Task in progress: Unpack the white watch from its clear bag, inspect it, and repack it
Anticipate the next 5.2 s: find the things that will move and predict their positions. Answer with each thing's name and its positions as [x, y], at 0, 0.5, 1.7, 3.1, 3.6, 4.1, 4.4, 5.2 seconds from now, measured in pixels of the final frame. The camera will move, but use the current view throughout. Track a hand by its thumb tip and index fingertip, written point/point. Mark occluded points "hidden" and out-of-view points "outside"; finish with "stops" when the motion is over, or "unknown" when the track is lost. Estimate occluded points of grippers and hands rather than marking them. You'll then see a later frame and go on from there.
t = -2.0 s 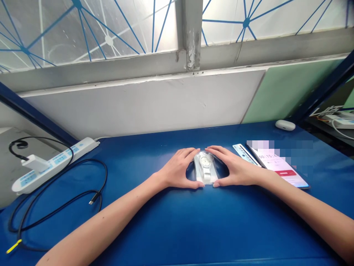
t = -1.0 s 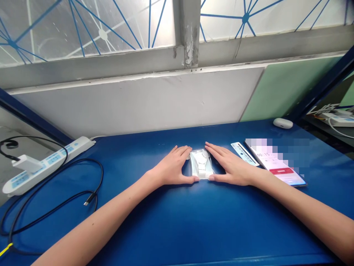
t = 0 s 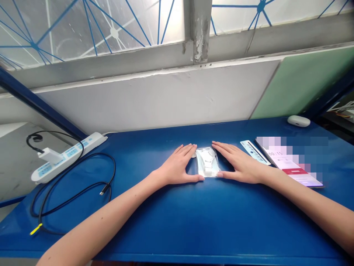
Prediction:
left hand: [205, 182]/[199, 147] [192, 159]/[197, 151] [201, 171]/[198, 150] [198, 169]/[196, 147] [201, 170]/[197, 148] [201, 169]/[197, 148] [201, 169]/[198, 148] [202, 173]/[196, 149]
right hand: [219, 176]/[211, 145] [220, 161]/[213, 151] [223, 172]/[213, 150] [222, 159]/[216, 144] [222, 165]/[215, 147] [220, 164]/[214, 147] [218, 166]/[214, 146] [217, 164]/[214, 144]

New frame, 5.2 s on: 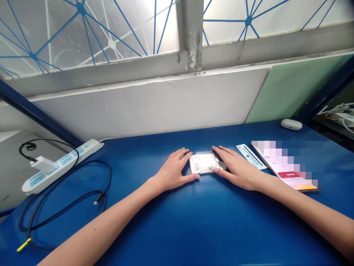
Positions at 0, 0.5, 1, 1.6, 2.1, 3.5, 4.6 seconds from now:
left hand: [199, 178]/[193, 154] [200, 178]/[195, 154] [200, 174]/[195, 154] [199, 175]/[195, 155] [198, 176]/[195, 155] [198, 176]/[196, 156] [193, 173]/[194, 156]
right hand: [214, 169]/[211, 149] [215, 161]/[212, 150] [223, 160]/[212, 147] [220, 162]/[211, 153] [219, 162]/[209, 154] [220, 160]/[211, 158] [217, 163]/[213, 160]

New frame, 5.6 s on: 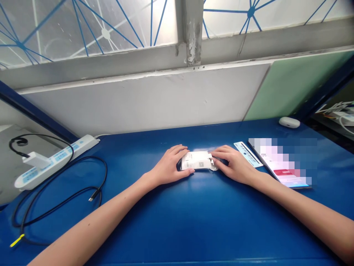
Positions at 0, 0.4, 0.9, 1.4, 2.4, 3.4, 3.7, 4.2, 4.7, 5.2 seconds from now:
right hand: [213, 160]/[207, 157] [212, 164]/[209, 159] [213, 164]/[209, 162] [213, 164]/[208, 161] [213, 164]/[208, 161] [214, 161]/[210, 157] [215, 161]/[212, 156] [219, 158]/[215, 154] [223, 158]/[216, 153] [219, 162]/[214, 156]

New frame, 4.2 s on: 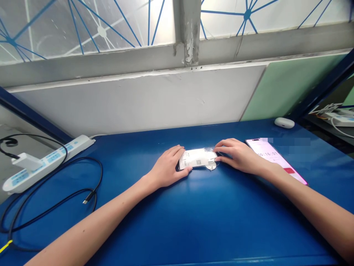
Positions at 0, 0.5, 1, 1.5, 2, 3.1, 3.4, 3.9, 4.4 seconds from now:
white wristwatch: hidden [213, 156] [212, 156] [216, 151] [221, 140] [210, 153] [209, 148] [199, 128] [200, 140]
clear plastic bag with white label: [197, 158] [198, 159] [198, 161] [198, 160] [198, 160] [186, 151] stops
left hand: [191, 169]/[187, 152] [191, 170]/[188, 151] [192, 173]/[189, 153] [192, 172]/[189, 152] [191, 173]/[188, 153] [187, 160]/[186, 139] [202, 159]/[204, 145] [205, 140]/[217, 149] [209, 150]/[216, 158]
right hand: [216, 158]/[213, 154] [221, 158]/[213, 153] [216, 162]/[212, 156] [220, 153]/[216, 150] [229, 137]/[223, 136] [216, 156]/[210, 151] [214, 150]/[210, 147] [194, 116]/[195, 125] [192, 125]/[181, 125]

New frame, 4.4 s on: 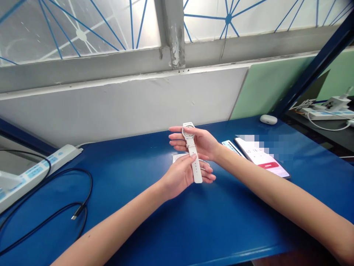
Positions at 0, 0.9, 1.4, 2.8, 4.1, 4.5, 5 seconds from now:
right hand: [182, 129]/[171, 130] [184, 123]/[172, 133] [186, 121]/[173, 131] [182, 127]/[174, 134] [183, 129]/[173, 132] stops

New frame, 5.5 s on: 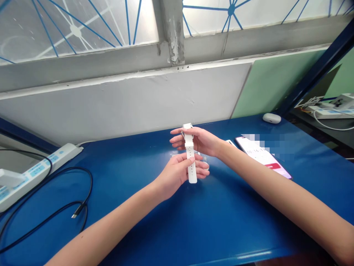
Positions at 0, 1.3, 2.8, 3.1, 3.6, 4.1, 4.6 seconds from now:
white wristwatch: [189, 143] [192, 129] [187, 143] [182, 142] [176, 137] [175, 137] [187, 143]
left hand: [200, 157]/[203, 160] [186, 143]/[194, 145] [198, 151]/[202, 157] [192, 148]/[196, 153] [187, 145]/[190, 148] [186, 144]/[190, 148] [196, 150]/[201, 160]
right hand: [182, 131]/[173, 133] [193, 113]/[189, 115] [180, 130]/[169, 131] [187, 125]/[178, 128] [213, 153]/[218, 145] [187, 134]/[180, 134] [182, 122]/[170, 130]

